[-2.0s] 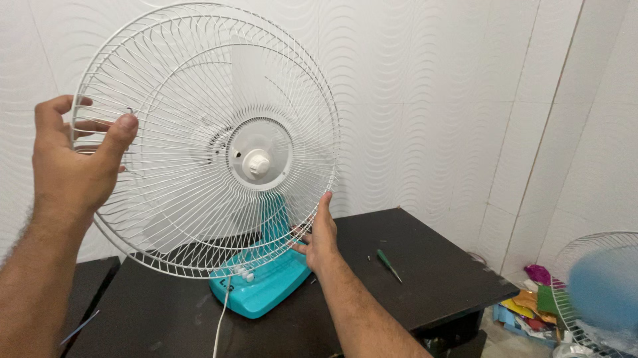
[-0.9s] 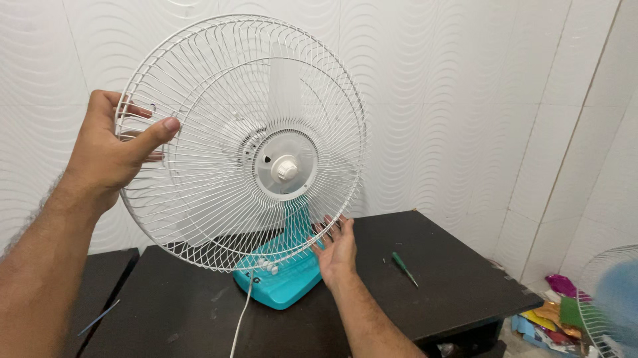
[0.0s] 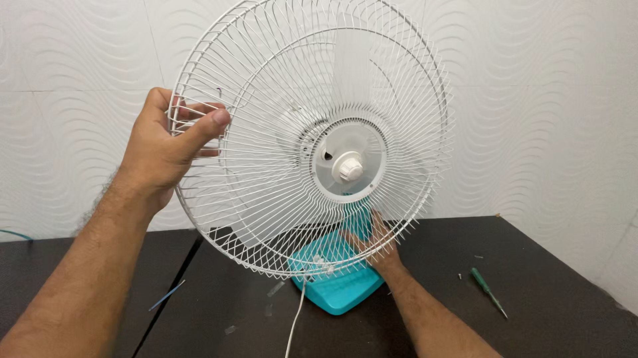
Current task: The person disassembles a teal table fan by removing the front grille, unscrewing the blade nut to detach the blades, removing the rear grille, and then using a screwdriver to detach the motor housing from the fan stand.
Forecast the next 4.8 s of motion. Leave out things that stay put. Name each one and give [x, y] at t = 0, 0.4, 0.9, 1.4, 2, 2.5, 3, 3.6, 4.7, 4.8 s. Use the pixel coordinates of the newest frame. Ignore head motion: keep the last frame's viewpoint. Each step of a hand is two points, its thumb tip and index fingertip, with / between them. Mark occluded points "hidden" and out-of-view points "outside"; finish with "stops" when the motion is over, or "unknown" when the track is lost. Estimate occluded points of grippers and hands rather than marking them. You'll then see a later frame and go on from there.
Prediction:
teal table fan: [349, 209] [348, 169] [340, 206] [336, 220] [339, 223] [339, 228] [346, 222] [339, 220] stops
white wire front grille: [329, 147] [277, 122] [275, 207] [276, 212] [270, 225] [275, 229] [284, 217] [277, 210] stops
translucent three-blade propeller: [343, 175] [300, 136] [280, 202] [282, 208] [278, 215] [282, 228] [289, 216] [280, 214] stops
white plastic blade nut: [349, 168] [307, 128] [282, 188] [284, 194] [281, 200] [285, 216] [292, 204] [282, 203] stops
left hand: [223, 114]/[195, 106] [145, 118]/[128, 129] [162, 238]/[165, 250] [164, 236]/[167, 254] [164, 248]/[157, 260] [171, 252]/[153, 272] [186, 264]/[174, 251] [184, 267]/[164, 253] [197, 265]/[160, 254] [198, 263]/[162, 254]
right hand: [342, 240]/[361, 204] [360, 207]/[378, 175] [394, 232]/[388, 212] [392, 231]/[389, 222] [370, 230]/[394, 213] [382, 245]/[395, 230] [384, 262]/[400, 246] [374, 259]/[391, 237] [353, 265]/[391, 243] [355, 265]/[389, 242]

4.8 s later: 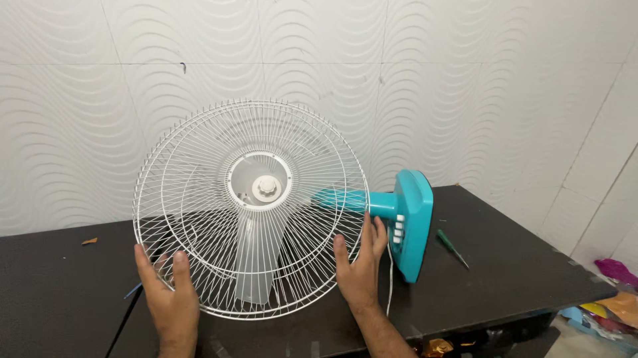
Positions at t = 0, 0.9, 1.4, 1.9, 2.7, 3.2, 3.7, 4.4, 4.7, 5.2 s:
white wire front grille: [257, 190] [255, 188] [255, 188] [127, 181] [18, 294] [46, 282] [84, 265] stops
green screwdriver: [451, 247] [451, 247] [451, 247] [451, 247] [451, 247] [451, 247] [451, 247] [440, 243] [479, 170] [335, 248]
left hand: [181, 255]/[138, 249] [176, 258]/[137, 247] [176, 249]/[144, 247] outside outside unknown
right hand: [338, 238]/[368, 214] [332, 242]/[367, 213] [325, 244]/[364, 213] [233, 231]/[259, 180] [229, 251]/[239, 216] [237, 256]/[238, 233] [320, 200]/[318, 184] [443, 248]/[454, 243] [477, 174]/[487, 170] [319, 238]/[316, 233]

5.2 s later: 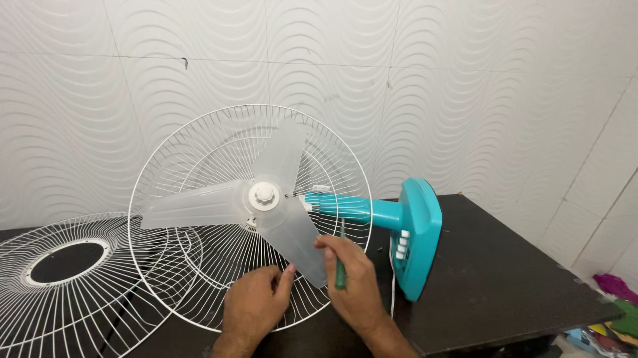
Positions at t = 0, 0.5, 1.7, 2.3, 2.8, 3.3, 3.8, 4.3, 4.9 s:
translucent three-blade propeller: [264, 202] [270, 202] [281, 210] [281, 209] [282, 206] [283, 204] [281, 202] [280, 205] [272, 205]
white plastic blade nut: [264, 194] [264, 194] [278, 202] [278, 202] [278, 199] [281, 198] [277, 198] [277, 200] [272, 200]
green screwdriver: [341, 263] [315, 280] [329, 251] [324, 256] [322, 256] [323, 253] [322, 256] [321, 258] [391, 261]
left hand: [292, 268]/[278, 290] [308, 302]/[298, 306] [279, 213]/[272, 193] [286, 215]/[271, 194] [282, 211]/[274, 195] [282, 211]/[282, 191] [286, 214]/[272, 194] [284, 213]/[271, 193] [269, 222]/[264, 205]
right hand: [323, 250]/[320, 244] [297, 273]/[296, 263] [321, 239]/[327, 237] [319, 240]/[327, 236] [317, 242]/[325, 242] [317, 242]/[326, 237] [318, 243]/[327, 235] [318, 245]/[328, 237] [376, 253]/[380, 252]

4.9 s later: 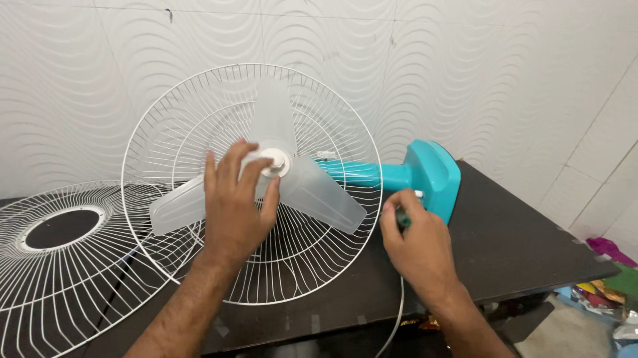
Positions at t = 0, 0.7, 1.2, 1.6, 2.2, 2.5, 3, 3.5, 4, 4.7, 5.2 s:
green screwdriver: [402, 217] hidden hidden hidden [382, 249] stops
left hand: [274, 183]/[268, 165] [275, 190]/[266, 180] [292, 165]/[268, 157] [288, 166]/[271, 158] [292, 170]/[271, 148] [286, 170]/[283, 150] [287, 173]/[282, 147] [287, 173]/[275, 146] [286, 179]/[278, 144] [290, 175]/[274, 148] [286, 176]/[283, 147]
right hand: [385, 211]/[388, 211] [349, 193]/[362, 175] [321, 187]/[333, 178] [321, 188]/[333, 178] [318, 198]/[334, 181] [319, 202]/[334, 185] stops

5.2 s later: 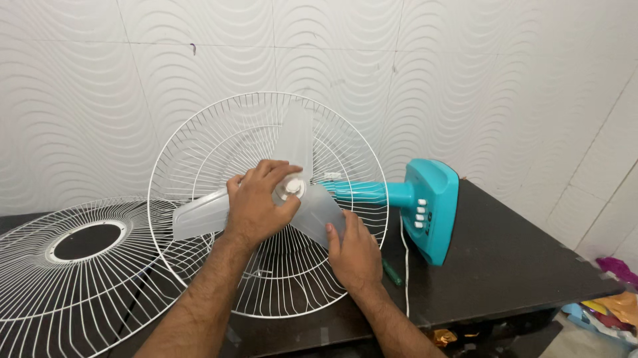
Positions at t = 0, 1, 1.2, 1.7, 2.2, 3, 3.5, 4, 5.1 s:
white plastic blade nut: [294, 185] [296, 184] [296, 187] [297, 187] [296, 186] [288, 177] [296, 177] [295, 181] [196, 174]
left hand: [298, 199]/[295, 172] [300, 199]/[293, 166] [298, 198]/[292, 170] [306, 198]/[288, 172] [300, 197]/[297, 174] [293, 199]/[290, 172] [286, 187]/[287, 168] [292, 199]/[296, 166] [203, 167]/[200, 166]
right hand: [330, 226]/[344, 212] [331, 227]/[345, 214] [330, 226]/[345, 212] [331, 227]/[346, 212] [321, 210]/[336, 189] [288, 178]/[306, 180] [293, 184]/[304, 175] [303, 184]/[311, 177] [281, 257]/[274, 253]

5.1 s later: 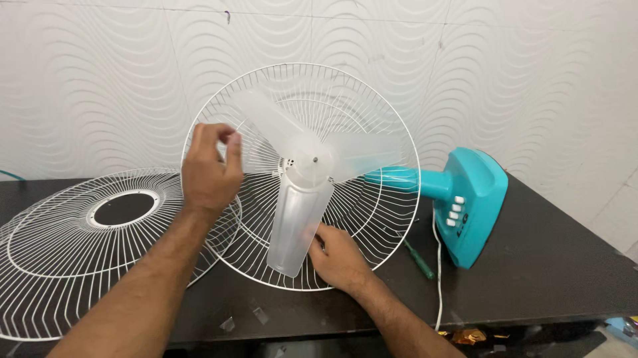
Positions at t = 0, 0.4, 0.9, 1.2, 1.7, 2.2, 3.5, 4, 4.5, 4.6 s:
translucent three-blade propeller: [312, 164] [312, 164] [312, 164] [312, 164] [312, 164] [314, 162] [304, 121] [74, 196] [107, 194] [110, 196]
white plastic blade nut: [225, 144] [104, 199] [139, 200] [134, 204] [125, 213] stops
left hand: [233, 139]/[229, 137] [104, 182]/[106, 188] [146, 214]/[135, 206] [138, 221]/[141, 205] [129, 177]/[130, 171] [301, 199]/[283, 189] [272, 147]/[280, 139] [56, 212]/[48, 205] [102, 212]/[72, 210] [113, 213]/[86, 210]
right hand: [305, 237]/[298, 231] [303, 235]/[302, 228] [308, 243]/[302, 236] [305, 244]/[301, 239] [310, 239]/[305, 234] [324, 216]/[319, 205] [326, 222]/[323, 198] [321, 223]/[319, 197] [321, 223]/[319, 201] [322, 223]/[318, 202]

